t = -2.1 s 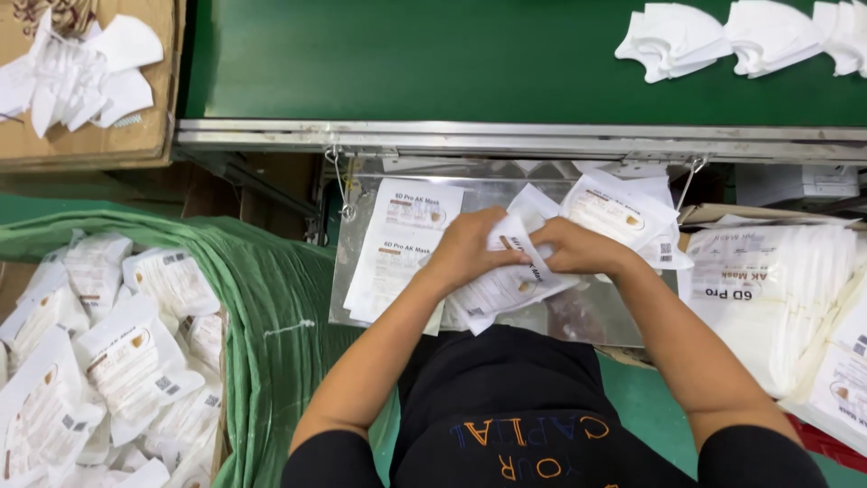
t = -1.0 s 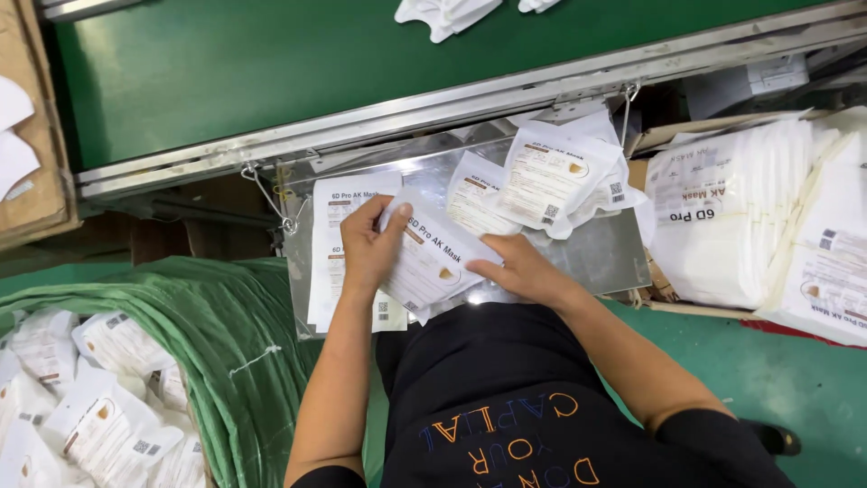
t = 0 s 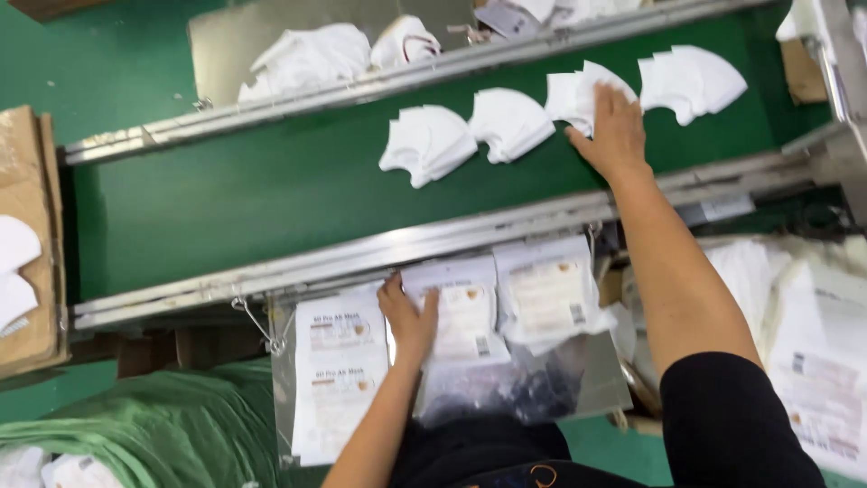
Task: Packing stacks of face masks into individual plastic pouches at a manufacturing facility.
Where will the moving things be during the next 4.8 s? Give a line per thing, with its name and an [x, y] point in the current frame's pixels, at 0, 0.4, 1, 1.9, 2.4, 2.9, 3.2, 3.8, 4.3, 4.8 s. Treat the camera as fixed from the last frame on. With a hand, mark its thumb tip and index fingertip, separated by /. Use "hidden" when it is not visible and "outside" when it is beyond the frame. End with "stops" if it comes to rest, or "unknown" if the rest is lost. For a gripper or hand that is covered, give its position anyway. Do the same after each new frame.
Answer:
white printed mask pouch: [458, 314] [436, 330] stops
white printed mask pouch: [339, 407] [339, 407] [339, 407] [339, 407] [339, 407] [339, 407] [339, 407] [339, 407] [339, 407] [370, 415]
stack of white face masks: [428, 144] [428, 144] [379, 170] [426, 150] [407, 188] [444, 131] [452, 152] [432, 179] [381, 227] [449, 273]
left hand: [431, 292]/[396, 274] [337, 241]/[331, 229] [316, 166]/[363, 183] [420, 168]/[401, 134] [414, 217]/[390, 160] [349, 192]/[324, 168] [346, 210]/[336, 195] [427, 220]/[413, 149] [379, 262]/[337, 226] [365, 369]/[361, 363]
right hand: [579, 128]/[603, 87] [481, 144]/[483, 105] [397, 206]/[401, 168] [459, 213]/[468, 140] [395, 216]/[385, 148] [461, 95]/[453, 89] [434, 133]/[447, 119] [424, 210]/[423, 151] [391, 241]/[381, 209] [453, 266]/[456, 227]

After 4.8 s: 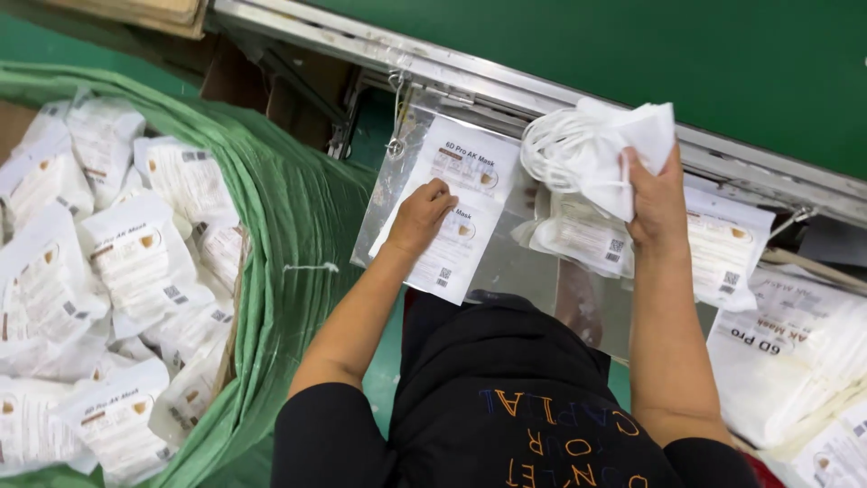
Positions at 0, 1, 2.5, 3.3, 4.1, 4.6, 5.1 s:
white printed mask pouch: [718, 249] [718, 249] [718, 249] [718, 249] [718, 249] [718, 249] [706, 231]
white printed mask pouch: [448, 244] [480, 195] [494, 190] [519, 252] [550, 247] [575, 260] [613, 193]
stack of white face masks: [607, 156] [629, 229] [565, 114] [559, 184] hidden hidden hidden
left hand: [452, 206]/[452, 198] [511, 188]/[521, 179] [562, 207]/[562, 197] [540, 204]/[529, 167] [550, 210]/[546, 199] [561, 206]/[554, 201] [603, 184]/[545, 145]
right hand: [624, 149]/[646, 113] [647, 235]/[653, 207] [565, 156]/[582, 108] [578, 231]/[574, 211] [558, 233]/[547, 219] [562, 234]/[565, 220] [717, 243]/[738, 229]

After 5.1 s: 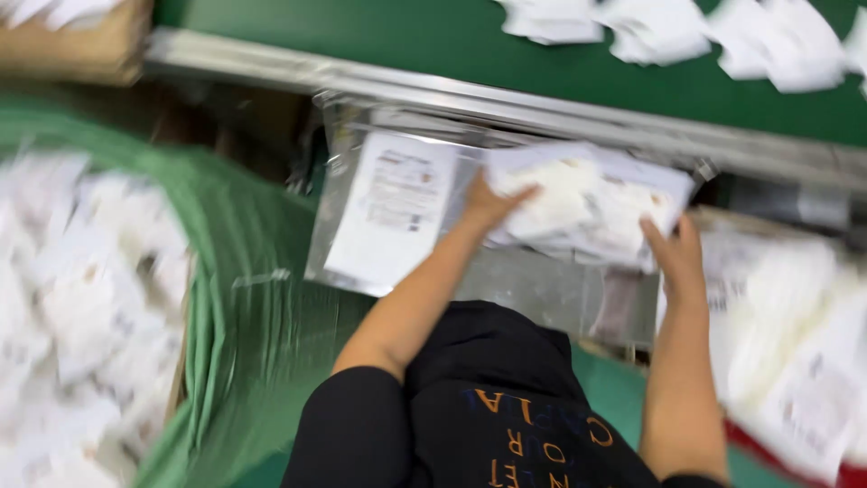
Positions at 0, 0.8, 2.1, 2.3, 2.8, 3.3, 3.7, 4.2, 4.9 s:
white printed mask pouch: [634, 214] outside hidden hidden hidden hidden hidden hidden hidden
white printed mask pouch: [545, 194] outside hidden hidden hidden hidden hidden hidden hidden
stack of white face masks: [551, 18] [551, 18] [551, 18] [551, 18] [551, 18] [367, 93] [383, 92] [479, 122] [502, 104]
left hand: [537, 188]/[482, 161] [25, 465]/outside [165, 410]/[106, 395] [201, 416]/[153, 391] [145, 222]/[122, 191] [361, 31]/[307, 8] [367, 36]/[340, 26] [447, 68]/[442, 51] [481, 69]/[473, 13]
right hand: [651, 224]/[669, 209] [198, 342]/[152, 282] [241, 423]/[217, 423] [254, 423]/[230, 420] [671, 121]/[721, 89] [568, 77]/[605, 34] [443, 67]/[464, 6] [523, 70]/[543, 54] [511, 80]/[555, 24]

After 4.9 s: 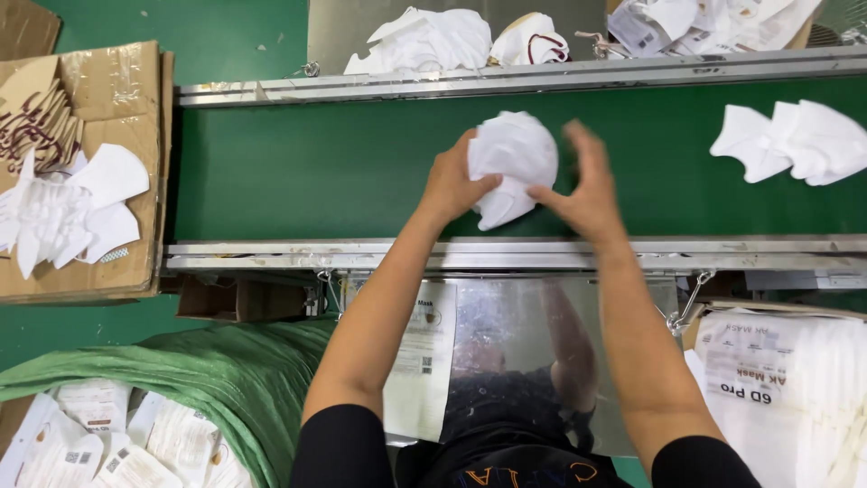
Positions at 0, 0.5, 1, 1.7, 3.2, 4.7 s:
white printed mask pouch: [423, 355] [423, 355] [423, 355] [423, 355] [507, 406] [529, 413]
stack of white face masks: [512, 165] [507, 187] [690, 205] [544, 361] [540, 336] [552, 365]
left hand: [501, 181]/[485, 135] [502, 201]/[494, 158] [435, 222]/[419, 198] [530, 386]/[539, 323] [534, 387]/[533, 375] [544, 406]/[536, 359]
right hand: [530, 188]/[561, 136] [496, 203]/[504, 146] [566, 197]/[578, 182] [534, 385]/[542, 335] [556, 345]/[570, 306] [579, 396]/[559, 368]

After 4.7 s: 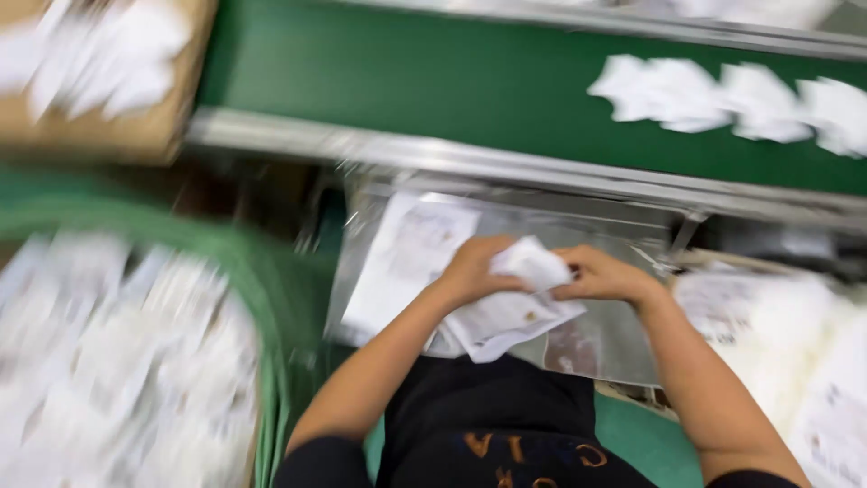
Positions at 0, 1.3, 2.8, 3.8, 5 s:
white printed mask pouch: [508, 314] [518, 263] [596, 238] stops
stack of white face masks: [664, 92] [664, 92] [561, 56] [538, 76] [599, 37]
left hand: [525, 289]/[520, 251] [507, 229]/[503, 223] [506, 105]/[498, 93] [484, 109]/[474, 98] [558, 111]/[559, 57]
right hand: [555, 292]/[538, 270] [541, 277]/[539, 272] [539, 133]/[553, 94] [688, 94]/[711, 83] [576, 112]/[631, 33]

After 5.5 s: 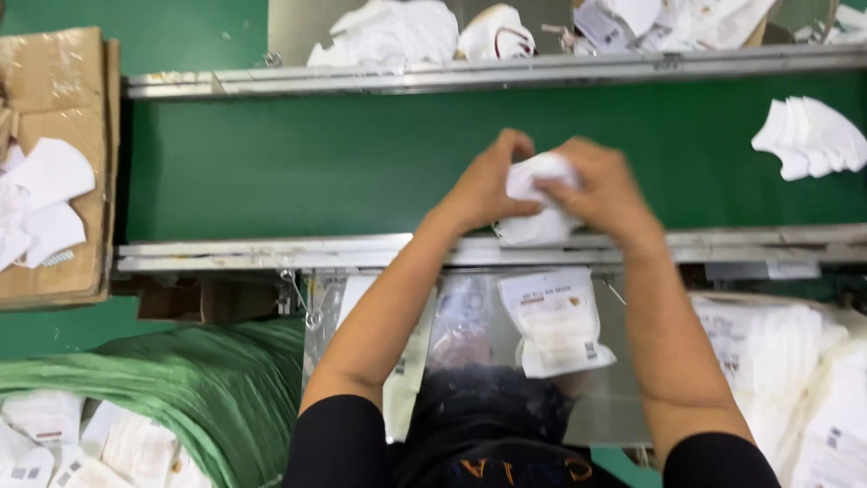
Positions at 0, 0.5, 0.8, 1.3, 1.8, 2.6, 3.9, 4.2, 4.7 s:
stack of white face masks: [539, 197] [550, 209] [536, 304] [498, 341] [571, 300] [568, 337] [525, 327] [525, 338] hidden
white printed mask pouch: [404, 359] [404, 359] [404, 359] [404, 359] [434, 349] [486, 341] [499, 390] [514, 395] [522, 370]
left hand: [532, 206]/[520, 148] [417, 226]/[408, 207] [478, 320]/[468, 245] [482, 357]/[486, 315] [431, 296]/[437, 287] [504, 333]/[498, 321] [531, 358]/[516, 313] [537, 368]/[524, 329] [519, 340]/[514, 327]
right hand: [544, 186]/[553, 151] [579, 201]/[572, 181] [512, 299]/[524, 277] [484, 374]/[497, 324] [578, 307]/[584, 276] [577, 348]/[574, 317] [553, 357]/[532, 330] [543, 359]/[531, 348] [542, 341]/[538, 319]

